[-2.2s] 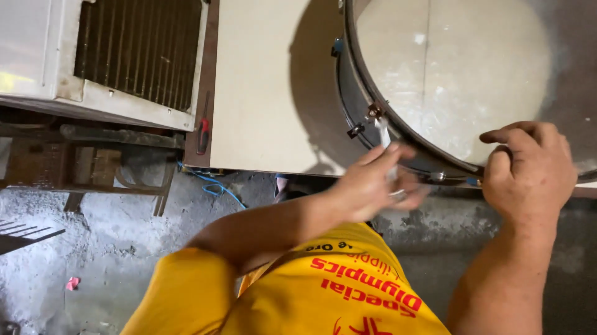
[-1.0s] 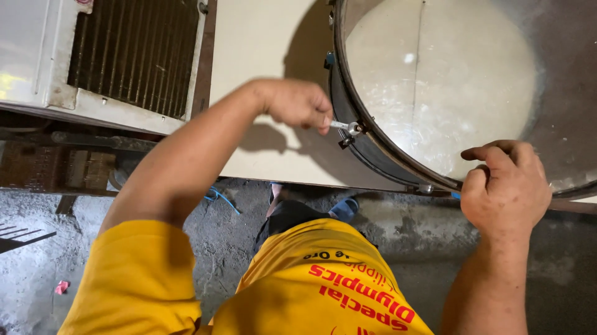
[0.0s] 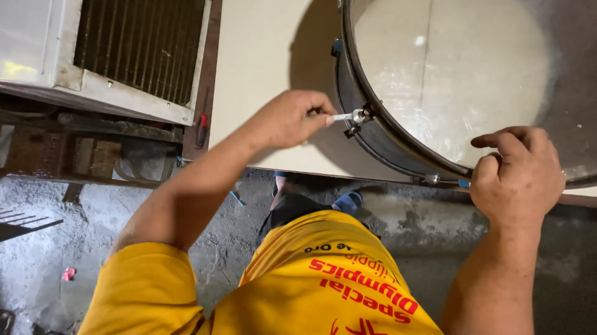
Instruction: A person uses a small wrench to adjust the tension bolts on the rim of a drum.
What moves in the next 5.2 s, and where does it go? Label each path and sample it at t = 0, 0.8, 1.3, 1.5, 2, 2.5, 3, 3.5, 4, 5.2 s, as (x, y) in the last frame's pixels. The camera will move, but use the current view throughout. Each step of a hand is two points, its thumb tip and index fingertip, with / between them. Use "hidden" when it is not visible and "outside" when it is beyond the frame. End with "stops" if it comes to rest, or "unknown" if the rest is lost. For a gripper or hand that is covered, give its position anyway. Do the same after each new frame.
small silver wrench: (341, 117) (347, 107) (356, 127) (369, 143) (348, 134) (347, 106) (353, 107) (383, 148) (344, 115) (384, 164)
left hand: (334, 120)/(333, 124) (342, 106)/(345, 108) (354, 134)/(354, 139) (374, 138)/(376, 144) (339, 141)/(347, 146) (338, 105)/(340, 103) (347, 109)/(347, 106) (382, 126)/(383, 137) (339, 117)/(343, 116) (384, 152)/(384, 149)

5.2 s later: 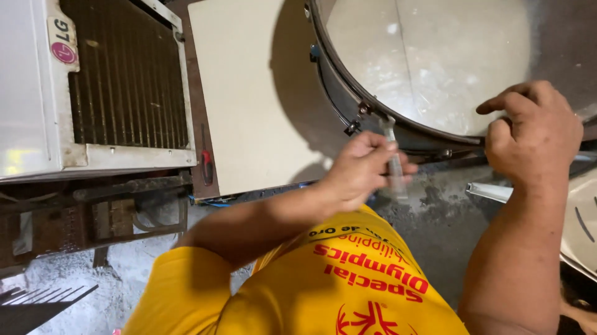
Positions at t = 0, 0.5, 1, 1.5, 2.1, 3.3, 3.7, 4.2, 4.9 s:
small silver wrench: (395, 160) (344, 111) (343, 108) (347, 108) (396, 146) (349, 110) (384, 161) (335, 116) (351, 119)
left hand: (392, 148)/(391, 146) (340, 113)/(344, 109) (338, 109)/(343, 107) (344, 108)/(345, 106) (389, 123)/(386, 129) (346, 111)/(348, 113) (385, 138)/(386, 136) (335, 120)/(337, 114) (348, 120)/(346, 120)

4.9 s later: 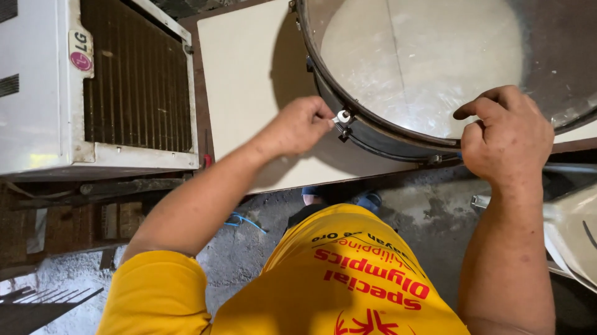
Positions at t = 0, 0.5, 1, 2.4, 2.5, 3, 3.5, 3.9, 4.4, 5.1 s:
small silver wrench: (336, 120) (406, 157) (309, 115) (311, 112) (312, 112) (328, 116) (333, 117) (333, 122) (344, 118) (339, 119)
large drum with clear head: (448, 63) (448, 63) (448, 63) (448, 63) (448, 63) (448, 63) (431, 54) (456, 45) (460, 32) (455, 39)
left hand: (332, 121)/(331, 122) (396, 137)/(394, 143) (317, 122)/(325, 113) (325, 112)/(325, 104) (325, 111)/(326, 103) (338, 112)/(338, 105) (336, 113)/(342, 104) (339, 114)/(332, 119) (346, 114)/(347, 107) (352, 115)/(343, 108)
right hand: (479, 129)/(462, 116) (482, 125)/(466, 110) (342, 127)/(355, 130) (348, 121)/(348, 125) (349, 121)/(347, 123) (347, 116)/(344, 120) (456, 126)/(463, 121) (501, 96)/(499, 85) (496, 92)/(491, 87) (491, 96)/(487, 90)

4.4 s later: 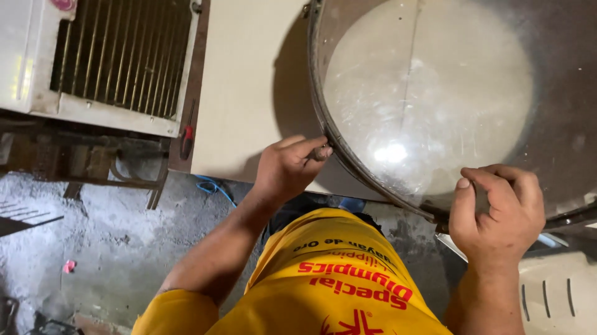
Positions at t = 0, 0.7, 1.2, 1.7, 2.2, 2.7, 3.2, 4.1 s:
small silver wrench: (320, 153) (316, 150) (304, 147) (357, 172) (344, 131) (340, 139) (377, 148) (341, 145)
large drum with clear head: (462, 100) (453, 108) (453, 108) (424, 108) stops
left hand: (324, 149)/(327, 142) (329, 152)/(323, 141) (329, 155)/(315, 148) (337, 192)/(340, 158) (330, 150)/(328, 136) (332, 147)/(326, 140) (333, 150)/(331, 139) (330, 146)/(327, 139)
right hand: (469, 178)/(466, 171) (464, 180)/(462, 173) (460, 184)/(461, 173) (396, 193)/(383, 172) (358, 123)/(376, 137) (375, 160)/(355, 143) (393, 164)/(392, 157) (355, 160)/(367, 164)

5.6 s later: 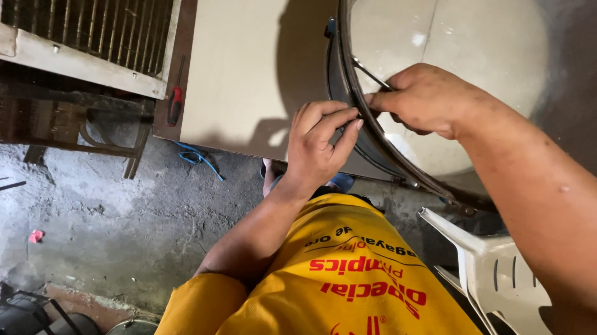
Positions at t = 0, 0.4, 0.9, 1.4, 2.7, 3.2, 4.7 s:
right hand: (363, 97)/(393, 83) (364, 101)/(388, 115) (372, 103)/(388, 114) (368, 105)/(374, 113) (368, 101)/(383, 121) (369, 101)/(390, 119) (369, 103)/(380, 116)

